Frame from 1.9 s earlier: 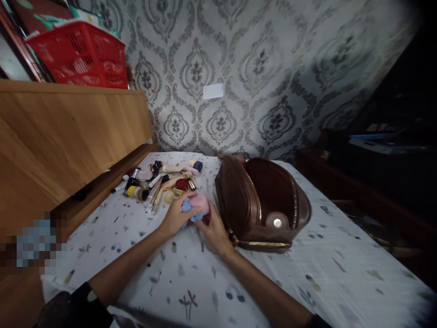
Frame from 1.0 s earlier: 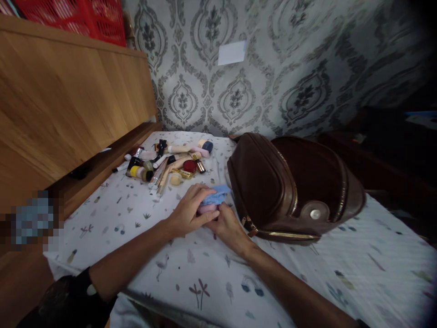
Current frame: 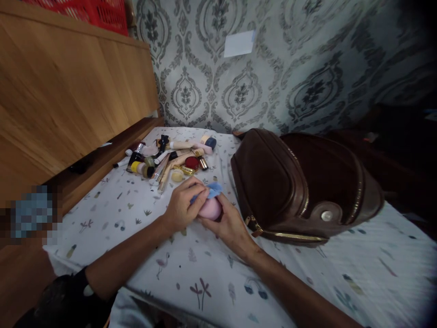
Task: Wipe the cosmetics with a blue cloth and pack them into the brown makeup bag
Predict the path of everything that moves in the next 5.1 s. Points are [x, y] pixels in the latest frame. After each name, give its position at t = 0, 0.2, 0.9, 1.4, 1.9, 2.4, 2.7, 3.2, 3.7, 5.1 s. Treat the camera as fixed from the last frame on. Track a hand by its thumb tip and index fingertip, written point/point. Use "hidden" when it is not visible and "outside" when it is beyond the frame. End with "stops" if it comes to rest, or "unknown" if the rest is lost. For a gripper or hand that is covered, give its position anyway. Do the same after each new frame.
blue cloth: [212, 190] [200, 189] [197, 199] [192, 211] [188, 204] [215, 202] [201, 194] [199, 203] [199, 202] [214, 190]
round pink jar: [210, 209] [213, 201] [216, 202] [211, 200] [208, 203] [214, 198] [218, 196] [219, 195] [219, 199] [212, 205]
left hand: [207, 190]/[209, 199] [202, 186]/[196, 199] [213, 200]/[211, 182] [208, 189]/[211, 191] [200, 177]/[197, 190] [212, 196]/[209, 203] [209, 200]/[207, 181] [209, 197]/[207, 193] [209, 197]/[207, 196] [210, 197]/[221, 191]
right hand: [198, 214]/[203, 197] [202, 209]/[211, 192] [202, 210]/[218, 182] [206, 210]/[211, 191] [201, 214]/[209, 192] [207, 208]/[211, 194] [209, 205]/[218, 186] [210, 203]/[217, 186] [205, 206]/[215, 197] [215, 196]/[209, 198]

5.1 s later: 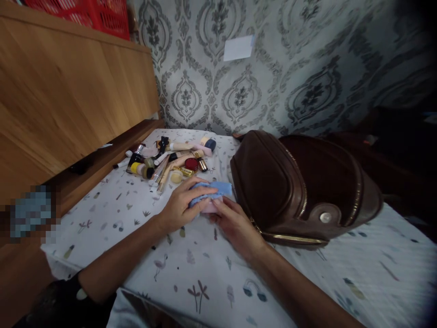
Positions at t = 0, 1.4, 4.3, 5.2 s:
blue cloth: [213, 190] [206, 203] [252, 195] hidden
round pink jar: [211, 206] [264, 186] hidden hidden
brown makeup bag: [302, 190] [302, 190] [289, 192] [302, 189]
left hand: [209, 198]/[220, 192] [244, 173]/[232, 160] [237, 189]/[258, 178] [178, 160]/[178, 158]
right hand: [214, 197]/[207, 198] [256, 207]/[273, 161] [276, 121]/[276, 126] [190, 205]/[186, 208]

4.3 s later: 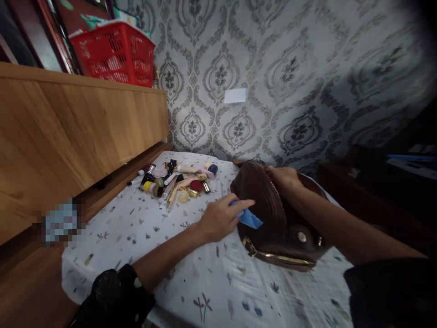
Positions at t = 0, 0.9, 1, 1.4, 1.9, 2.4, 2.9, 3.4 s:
blue cloth: [247, 217] hidden hidden hidden [182, 185] [190, 182] [187, 181] hidden
left hand: [236, 212]/[251, 204] [185, 181]/[184, 180] [189, 180]/[187, 176] [192, 180]/[187, 177] [182, 178]/[188, 175] [191, 180]/[190, 176] [179, 180]/[188, 175] unknown
right hand: [265, 158]/[265, 161] [196, 223]/[192, 226] stops

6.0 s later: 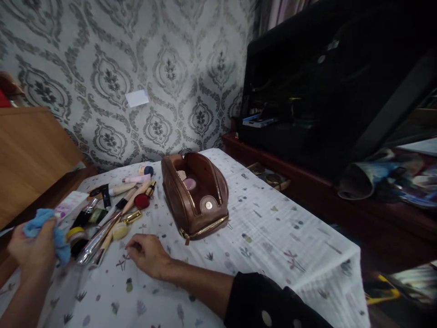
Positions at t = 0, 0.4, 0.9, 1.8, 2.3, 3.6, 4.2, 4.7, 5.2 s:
blue cloth: [48, 231] [133, 235] [137, 217] [112, 242] [122, 240] hidden [126, 251] [123, 253] [121, 249]
white and pink cosmetic tube: [69, 206] [147, 207] [142, 234] [131, 231] [134, 236] [154, 228] [142, 229] [137, 229] [137, 225]
left hand: [65, 214]/[57, 221] [142, 230]/[135, 232] [138, 217]/[141, 209] [125, 221]/[129, 215] [125, 215]/[131, 213] unknown
right hand: [126, 252]/[123, 255] [142, 215]/[137, 222] [137, 222]/[138, 232] [133, 230]/[139, 220] [136, 222]/[141, 215] [150, 209]/[151, 210] [145, 211]/[148, 207] [136, 219]/[142, 210] [131, 228]/[136, 218]

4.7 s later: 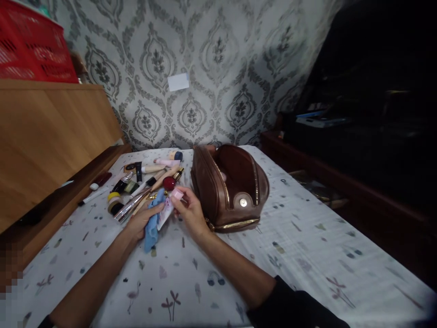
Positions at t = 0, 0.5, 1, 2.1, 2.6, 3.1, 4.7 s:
blue cloth: [153, 223] [153, 220] [162, 197] [162, 223] [166, 235] [159, 233] [162, 233]
white and pink cosmetic tube: [169, 207] [170, 203] [188, 173] [187, 215] [189, 230] hidden [178, 240]
left hand: [166, 204]/[166, 201] [162, 196]/[162, 194] [171, 169]/[177, 171] [175, 200]/[184, 183] [176, 212]/[184, 206] [172, 208]/[175, 210] [174, 207]/[176, 216]
right hand: [171, 197]/[174, 191] [166, 204]/[169, 196] [187, 172]/[193, 163] [172, 194]/[173, 202] [177, 210]/[182, 231] unknown

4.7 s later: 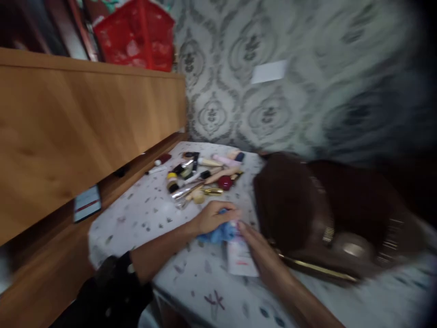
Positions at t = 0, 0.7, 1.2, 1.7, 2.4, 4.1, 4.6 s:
blue cloth: [220, 231] [299, 175] [265, 156] [265, 165] [270, 182] [265, 181] [265, 167]
white and pink cosmetic tube: [240, 248] outside [330, 165] [319, 170] [319, 175] [317, 179] [338, 176]
brown makeup bag: [333, 219] [318, 224] [292, 223] [293, 225] [296, 225] [302, 226] [304, 222]
left hand: [241, 211]/[238, 221] [324, 168]/[319, 170] [288, 189]/[290, 187] [292, 188]/[295, 182] [297, 185]/[296, 179] [290, 185]/[293, 182] [296, 199]/[303, 192]
right hand: [233, 222]/[225, 227] outside [329, 163]/[328, 153] [317, 160]/[310, 154] [319, 164]/[316, 158] [324, 171]/[309, 161] [350, 166]/[350, 153]

